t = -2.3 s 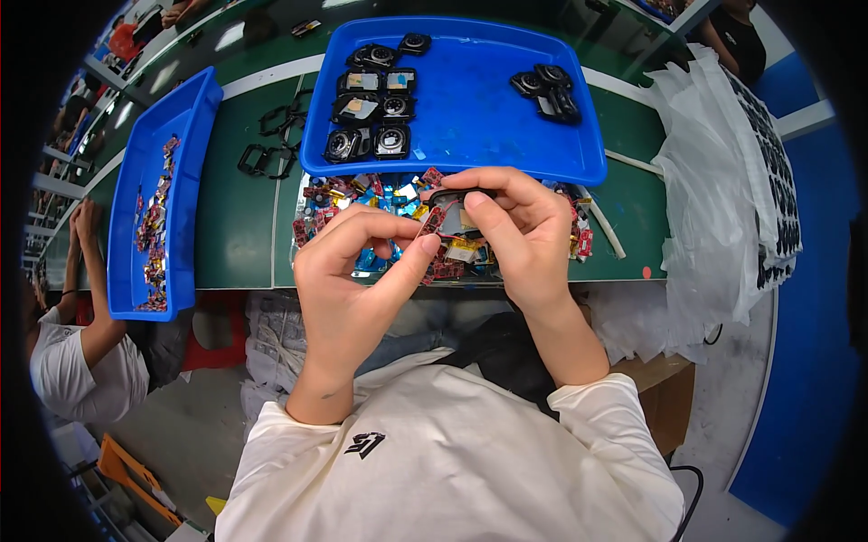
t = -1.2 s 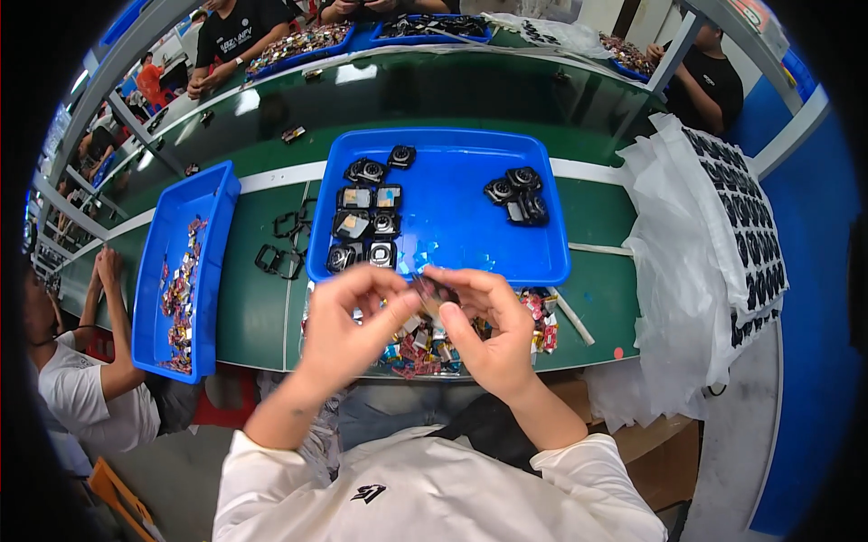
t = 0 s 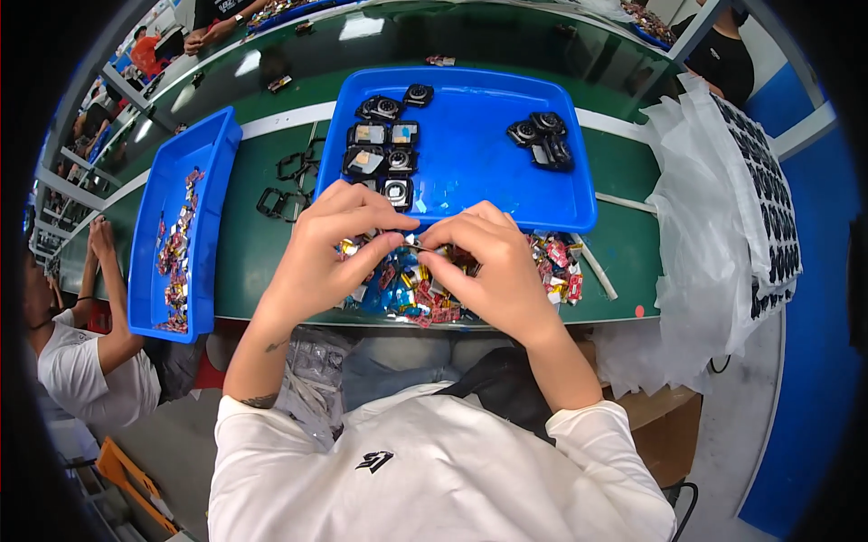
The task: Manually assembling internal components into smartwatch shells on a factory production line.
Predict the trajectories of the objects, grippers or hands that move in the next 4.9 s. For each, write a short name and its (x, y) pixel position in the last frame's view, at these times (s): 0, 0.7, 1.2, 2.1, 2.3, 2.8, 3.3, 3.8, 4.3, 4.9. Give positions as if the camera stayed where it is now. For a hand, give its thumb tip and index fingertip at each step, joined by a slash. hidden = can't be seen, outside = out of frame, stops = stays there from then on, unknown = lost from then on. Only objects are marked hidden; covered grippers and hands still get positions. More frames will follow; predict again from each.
red circuit board with battery: (411, 243) (419, 282) (418, 303) (401, 300) (401, 294) (350, 255) (357, 262) (373, 282) (372, 301) (381, 295)
black smartwatch shell: hidden hidden hidden hidden hidden hidden (517, 158) (516, 170) (458, 236) (426, 277)
black smartwatch shell: (382, 108) (382, 108) (382, 108) (382, 108) (382, 108) (376, 122) (450, 171) stops
left hand: (397, 232)/(407, 221) (415, 291)/(406, 271) (419, 310)/(402, 299) (428, 309)/(426, 305) (389, 298)/(389, 295) (369, 243)/(381, 244) (378, 254)/(388, 259) (395, 279)/(403, 282) (411, 302)/(406, 298) (416, 284)/(413, 280)
right hand: (430, 258)/(440, 252) (439, 288)/(438, 274) (451, 279)/(453, 272) (457, 275)/(458, 283) (444, 276)/(454, 269) (369, 134)/(371, 117) (513, 119)/(512, 107) (526, 174)/(515, 147) (447, 269)/(450, 242) (429, 292)/(422, 254)

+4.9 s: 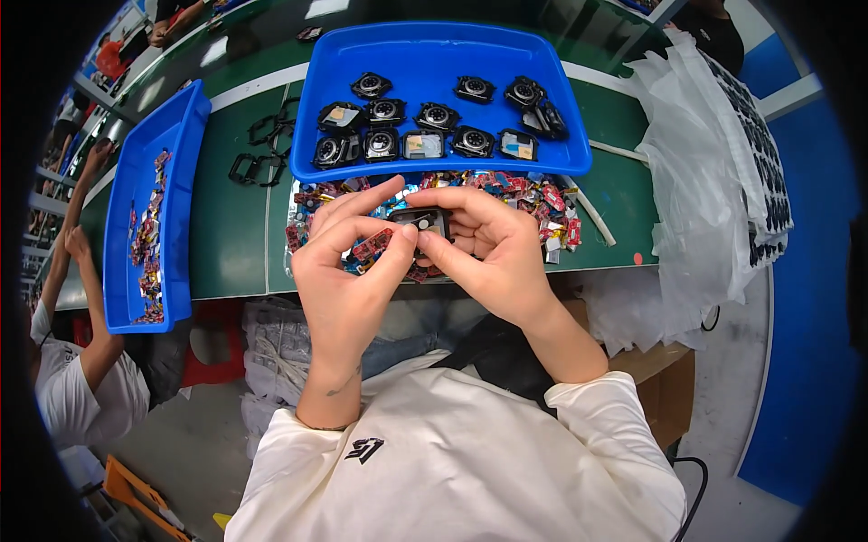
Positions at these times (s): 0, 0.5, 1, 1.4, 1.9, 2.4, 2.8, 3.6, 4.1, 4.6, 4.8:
red circuit board with battery: (372, 247) (373, 241) (408, 235) (433, 230) (433, 222) (443, 2) (423, 7) stops
black smartwatch shell: (420, 224) (423, 229) (442, 221) (452, 221) (449, 215) outside (413, 8) stops
red circuit board with battery: hidden hidden hidden hidden hidden hidden hidden (416, 210) (447, 228) (435, 259) (434, 260)
left hand: (409, 232)/(406, 228) (408, 228)/(402, 224) (412, 246)/(402, 234) (421, 248)/(419, 240) (424, 232)/(411, 225) outside (420, 7)/(410, 5) (405, 217)/(399, 211) (418, 252)/(423, 231) (419, 264)/(412, 260) (426, 262)/(416, 261)
right hand: (425, 240)/(414, 200) (426, 236)/(412, 209) (444, 216)/(438, 198) (447, 221)/(449, 200) (448, 225)/(453, 204) (537, 172)/(514, 161) (513, 190)/(499, 201) (441, 223)/(439, 177) (441, 247)/(437, 204) (441, 271)/(447, 237) (440, 258)/(450, 239)

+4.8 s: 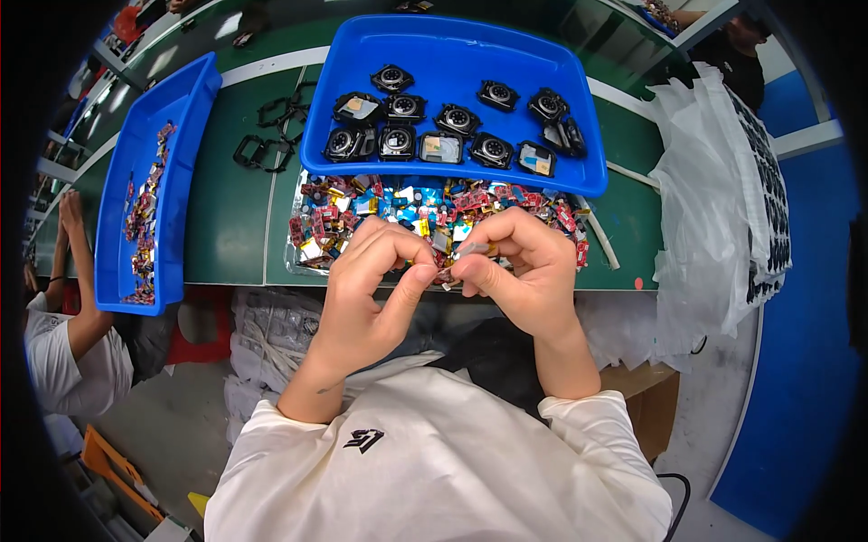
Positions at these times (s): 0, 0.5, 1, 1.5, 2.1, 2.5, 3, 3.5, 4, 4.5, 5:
black smartwatch shell with blue film: (536, 159) (536, 159) (536, 159) (536, 159) (536, 159) (536, 159) (536, 159) (536, 159) (537, 158) (538, 134) (461, 198)
red circuit board with battery: (443, 271) (442, 257) (435, 275) (414, 283) (441, 267) (421, 279) (405, 289) (390, 276) (371, 267) (376, 256) (406, 219)
left hand: (434, 272)/(424, 270) (439, 273)/(424, 264) (435, 287)/(418, 279) (449, 293)/(443, 279) (435, 280)/(435, 255) (446, 285)/(448, 269) (443, 291)/(442, 281) (429, 281)/(428, 278) (409, 269)/(406, 262) (415, 261)/(415, 253) (439, 217)/(442, 210)
right hand: (450, 270)/(462, 251) (469, 254)/(464, 228) (474, 250)/(475, 243) (469, 267)/(474, 261) (466, 266)/(470, 250) (470, 269)/(480, 257) (479, 262)/(486, 236) (471, 226)/(483, 204) (544, 152)/(545, 132) (545, 121)/(538, 107) (457, 200)/(449, 161)

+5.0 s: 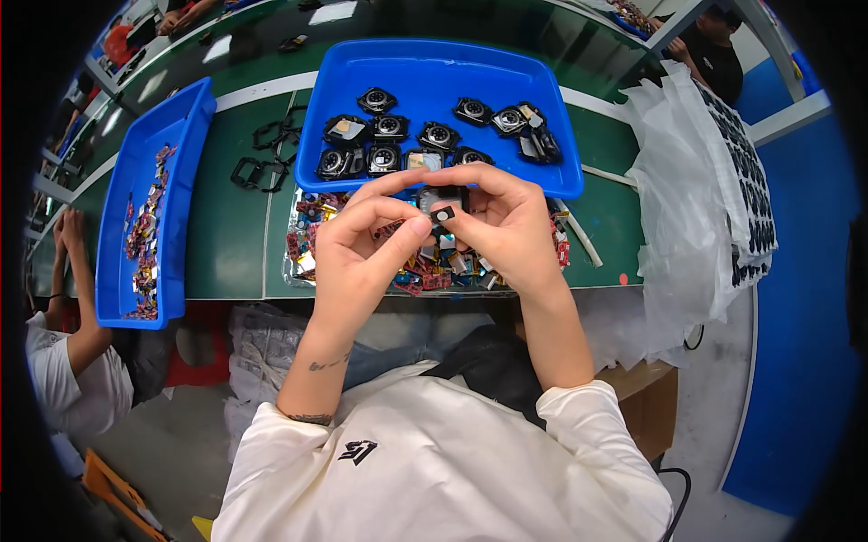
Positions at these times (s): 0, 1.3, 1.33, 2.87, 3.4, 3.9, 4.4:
black smartwatch shell with blue film: (443, 206) (432, 195) (430, 195) (410, 210) (425, 223) (427, 219) (434, 219)
red circuit board with battery: (393, 228) (395, 237) (392, 238) (360, 231) (379, 237) (380, 236) (397, 238)
left hand: (424, 224)/(427, 218) (398, 224)/(406, 218) (390, 220)/(401, 214) (395, 210)/(395, 201) (411, 219)/(413, 214) (410, 213)/(413, 211) (424, 221)/(422, 219)
right hand: (440, 209)/(431, 173) (424, 218)/(430, 177) (423, 219)/(432, 176) (464, 205)/(461, 191) (439, 228)/(435, 194) (440, 225)/(436, 195) (446, 219)/(447, 197)

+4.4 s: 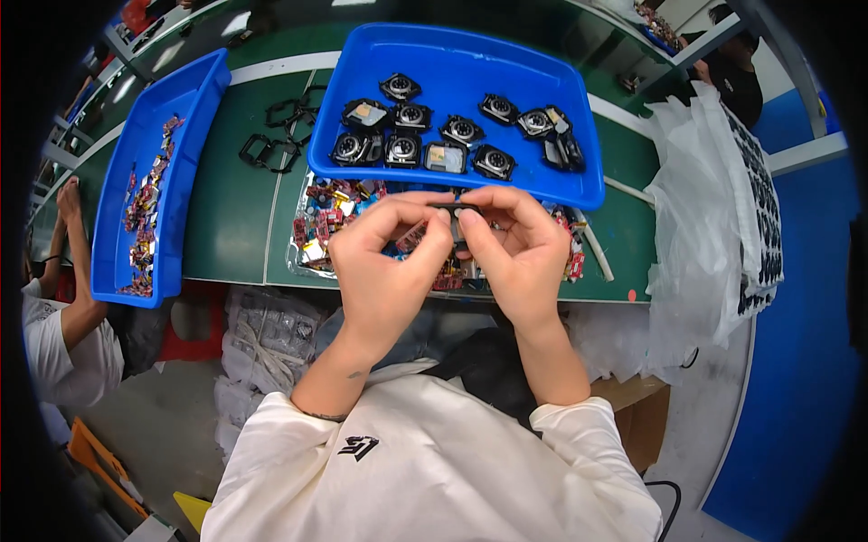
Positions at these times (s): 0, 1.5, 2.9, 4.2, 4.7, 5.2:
black smartwatch shell with blue film: (454, 221) (488, 219) hidden (336, 31) stops
red circuit board with battery: (411, 234) (477, 220) hidden (347, 29) stops
red circuit board with battery: hidden hidden hidden (468, 213) (455, 222) (452, 225)
left hand: (441, 220)/(439, 218) (456, 237)/(447, 225) (362, 41)/(352, 39) (368, 193)/(368, 146) (361, 208)/(376, 150) (383, 203)/(383, 144)
right hand: (464, 220)/(467, 197) (478, 240)/(487, 218) (502, 195)/(507, 188) (476, 228)/(480, 220) (471, 230)/(475, 224) (467, 234)/(471, 229)

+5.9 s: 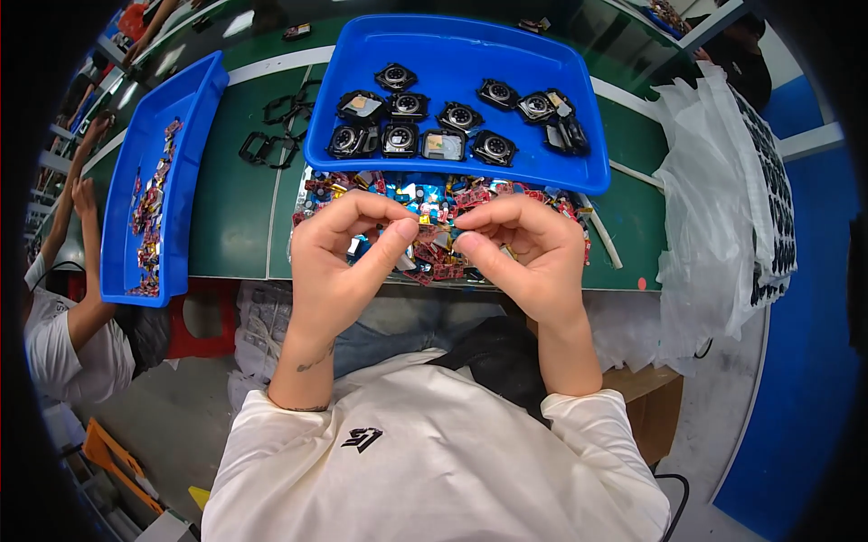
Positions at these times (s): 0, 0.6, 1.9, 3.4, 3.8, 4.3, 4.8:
black smartwatch shell: (494, 148) (494, 148) (492, 149) (440, 213) (436, 214) (434, 216) (445, 212)
red circuit board with battery: (437, 226) (411, 253) (357, 243) (380, 235) (378, 228) (378, 227) (407, 223)
left hand: (416, 231)/(415, 221) (441, 265)/(436, 250) (394, 243)/(393, 241) (420, 222)/(418, 217) (418, 212)/(420, 210) (418, 209)/(416, 211) (432, 216)/(432, 206)
right hand: (462, 246)/(460, 217) (472, 230)/(477, 233) (506, 147)/(523, 135) (453, 212)/(447, 175) (442, 218)/(442, 183) (442, 219)/(439, 188) (457, 207)/(457, 188)

